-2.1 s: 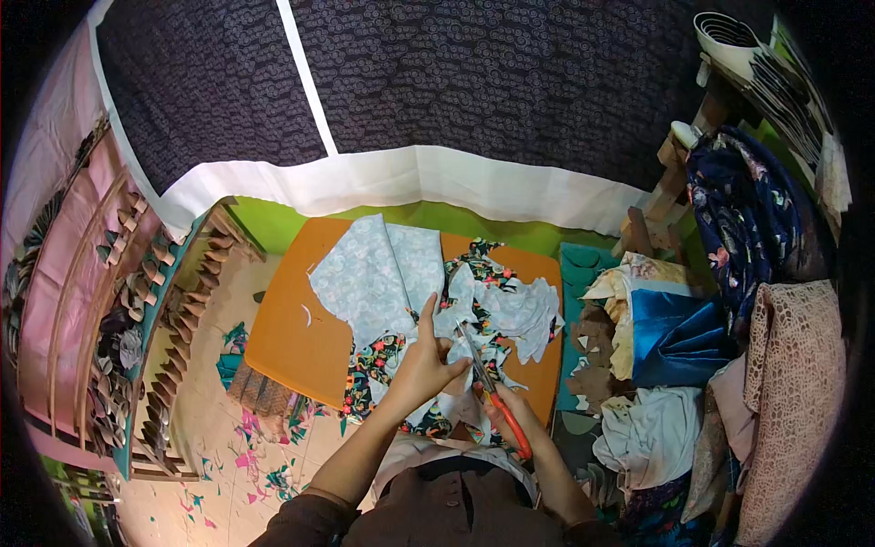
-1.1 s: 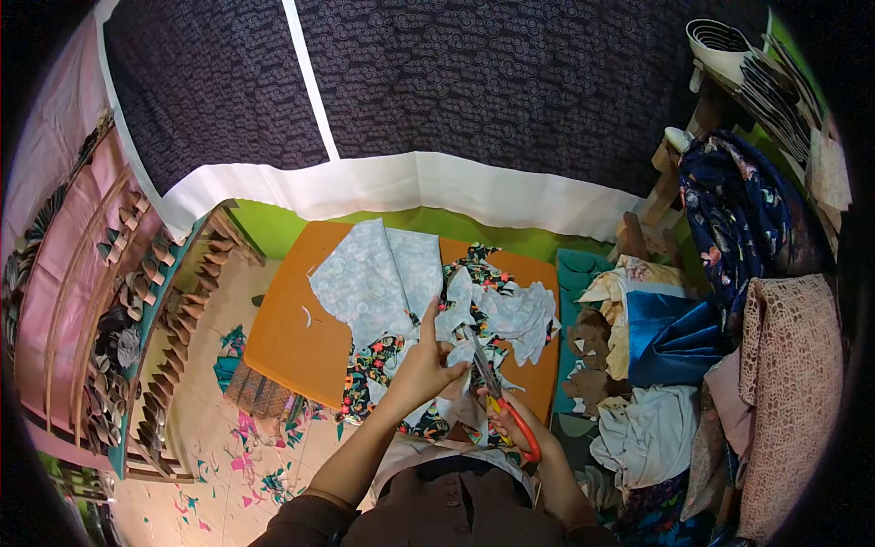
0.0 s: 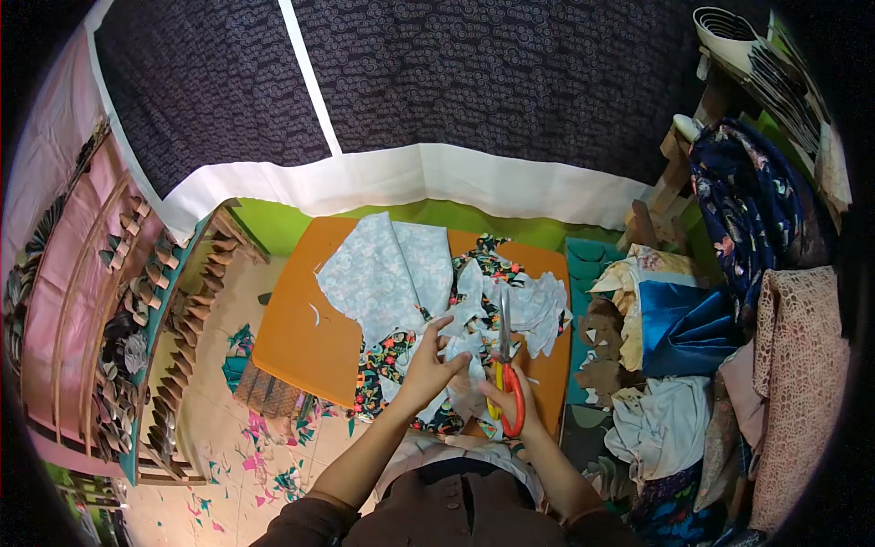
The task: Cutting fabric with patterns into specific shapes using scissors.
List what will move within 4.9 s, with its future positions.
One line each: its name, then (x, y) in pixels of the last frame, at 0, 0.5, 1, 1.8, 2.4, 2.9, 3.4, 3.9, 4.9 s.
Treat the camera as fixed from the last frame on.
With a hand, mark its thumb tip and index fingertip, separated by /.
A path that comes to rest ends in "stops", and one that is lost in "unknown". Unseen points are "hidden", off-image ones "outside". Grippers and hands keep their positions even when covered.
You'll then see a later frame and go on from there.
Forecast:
scissors with red and yellow handles: (506, 358) (446, 322) (422, 327) (398, 354) (386, 351) (386, 358) (388, 359) (395, 360) (406, 363)
large floral fabric sheet with pale blue reverse: (412, 317) (402, 314) (391, 302) (384, 292) (381, 290) (379, 289) (381, 291) stops
left hand: (468, 357)/(450, 318) (428, 379)/(433, 370) (368, 315)/(368, 314) (372, 306)/(371, 300) (367, 303)/(366, 294) (370, 304)/(368, 292) (377, 312)/(377, 285) (382, 324)/(380, 282) (386, 330)/(391, 286)
right hand: (483, 384)/(492, 360) (449, 349)/(444, 321) (405, 348)/(414, 319) (382, 374)/(387, 356) (375, 366)/(379, 355) (372, 371)/(379, 359) (382, 371)/(381, 362) (385, 377)/(390, 363) (395, 372)/(401, 364)

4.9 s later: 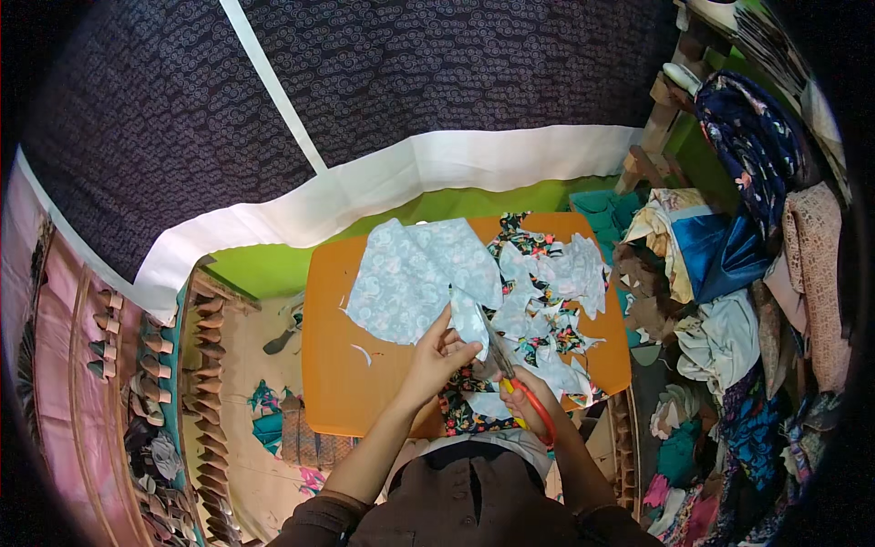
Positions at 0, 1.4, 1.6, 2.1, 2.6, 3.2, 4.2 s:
left hand: (477, 349)/(458, 301) (484, 358)/(466, 301) (489, 365)/(471, 305) (482, 348)/(449, 296) (487, 343)/(478, 358) (487, 346)/(468, 366) (488, 342)/(484, 342)

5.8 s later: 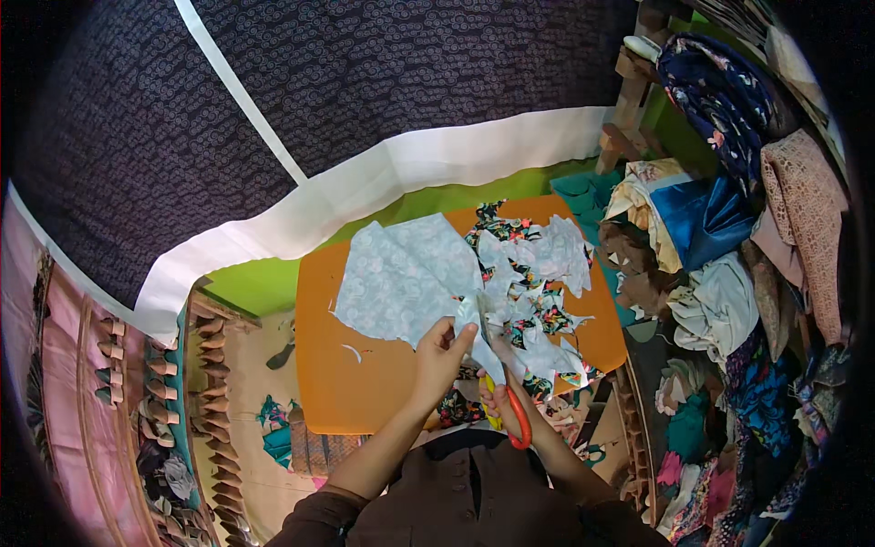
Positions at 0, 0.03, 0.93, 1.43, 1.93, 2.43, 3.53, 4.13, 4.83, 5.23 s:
scissors with red and yellow handles: (499, 376) (499, 377) (499, 380) (496, 378) (491, 381) (511, 378) (575, 343) (565, 308) (567, 331) (586, 320)
large floral fabric sheet with pale blue reverse: (446, 298) (445, 299) (445, 302) (446, 302) (445, 303) (444, 303) (472, 313) (473, 314) (484, 308) (489, 308)
left hand: (473, 325)/(473, 330) (473, 326)/(473, 330) (474, 327)/(470, 326) (475, 331)/(472, 341) (468, 334)/(463, 332) (479, 333)/(480, 329) (536, 343)/(527, 326) (557, 363)/(549, 348) (546, 315)/(540, 313) (538, 295)/(536, 295)
right hand: (495, 386)/(483, 374) (494, 386)/(481, 376) (488, 391)/(485, 374) (492, 392)/(482, 375) (486, 392)/(480, 384) (504, 392)/(497, 381) (579, 349)/(561, 359) (563, 337)/(556, 318) (571, 366)/(556, 326) (586, 352)/(572, 318)

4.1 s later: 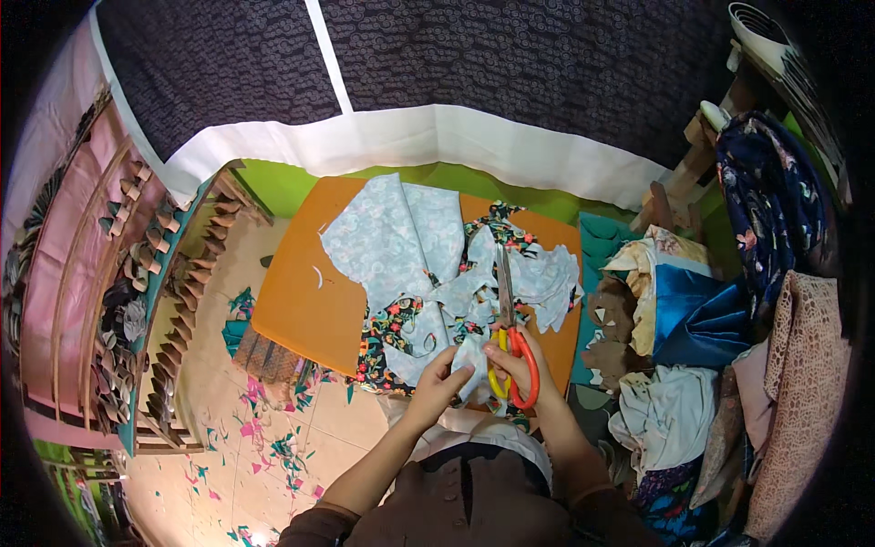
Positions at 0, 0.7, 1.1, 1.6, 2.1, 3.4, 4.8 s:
scissors with red and yellow handles: (507, 324) (496, 346) (522, 347) (516, 352) (511, 355) (507, 368) (516, 364)
large floral fabric sheet with pale blue reverse: (418, 284) (425, 282) (428, 284) (432, 286) stops
left hand: (472, 371)/(474, 354) (479, 318)/(477, 315) (480, 296)/(481, 296) (497, 296)/(485, 290) (505, 302)/(491, 297) (498, 314)/(482, 322) (501, 316)/(484, 320)
right hand: (489, 350)/(495, 329) (480, 381)/(490, 336) (504, 376)/(512, 339) (512, 372)/(503, 357) (509, 377)/(500, 369) (505, 394)/(497, 376) (518, 381)/(501, 375)

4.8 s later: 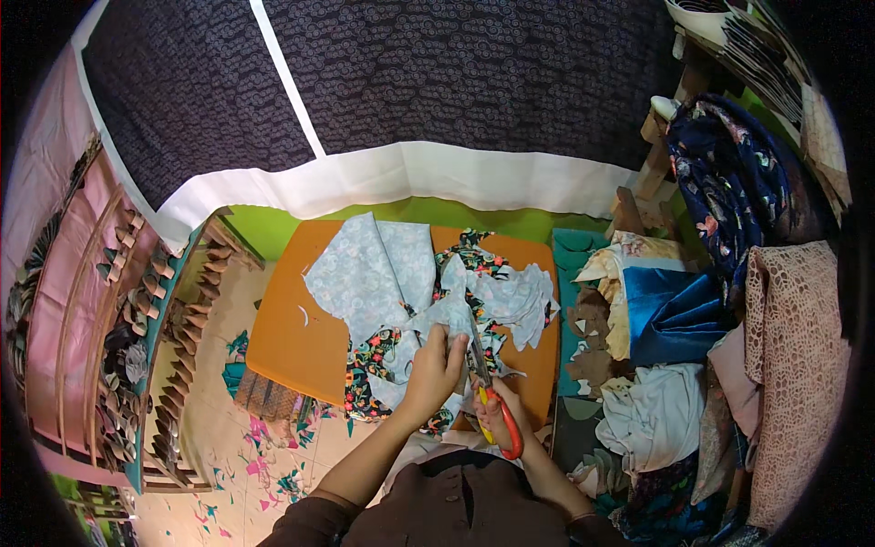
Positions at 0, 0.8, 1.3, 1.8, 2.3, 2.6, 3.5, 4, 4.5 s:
scissors with red and yellow handles: (485, 382) (487, 384) (491, 379) (491, 381) (495, 383) (499, 379) (503, 396) (508, 401) (495, 400)
left hand: (463, 337)/(448, 343) (474, 344)/(459, 355) (474, 345)/(464, 352) (468, 339)/(462, 346) (473, 340)/(464, 348) (478, 346)/(470, 352) (489, 341)/(478, 344) (505, 357)/(492, 361) (492, 357)/(482, 357)
right hand: (486, 397)/(475, 394) (478, 410)/(479, 382) (495, 401)/(478, 391) (495, 395)/(481, 386) (500, 399)/(484, 389) (508, 394)/(484, 392) (502, 413)/(493, 393) (523, 414)/(504, 397) (519, 408)/(496, 401)

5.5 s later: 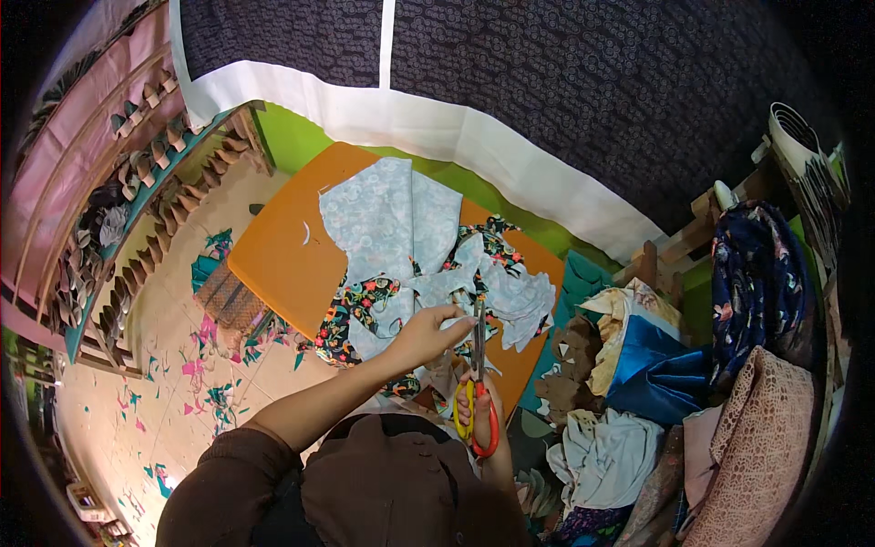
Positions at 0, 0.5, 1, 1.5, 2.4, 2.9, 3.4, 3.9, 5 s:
scissors with red and yellow handles: (479, 373) (473, 376) (470, 376) (459, 350) stops
large floral fabric sheet with pale blue reverse: (399, 269) (399, 269) (399, 270) (402, 262) (416, 253) (416, 253) (416, 253) (416, 253) (387, 261)
small pale blue fabric cutout: hidden hidden hidden (407, 321) (460, 305) (493, 303) (511, 291) (502, 284) (502, 284)
left hand: (472, 323)/(461, 335) (476, 331)/(462, 335) (461, 328)/(454, 335) (404, 303)/(416, 311) (449, 278)/(456, 289) (479, 274)/(482, 282) (489, 279)/(496, 262) (480, 302)/(493, 282) (349, 293)/(353, 294)
right hand: (490, 394)/(464, 382) (475, 397)/(460, 382) (477, 387)/(458, 384) (451, 368)/(471, 347) (475, 320)/(470, 308) (520, 326)/(527, 320) (531, 313)/(552, 305) (494, 316)/(511, 301) (373, 322)/(391, 303)

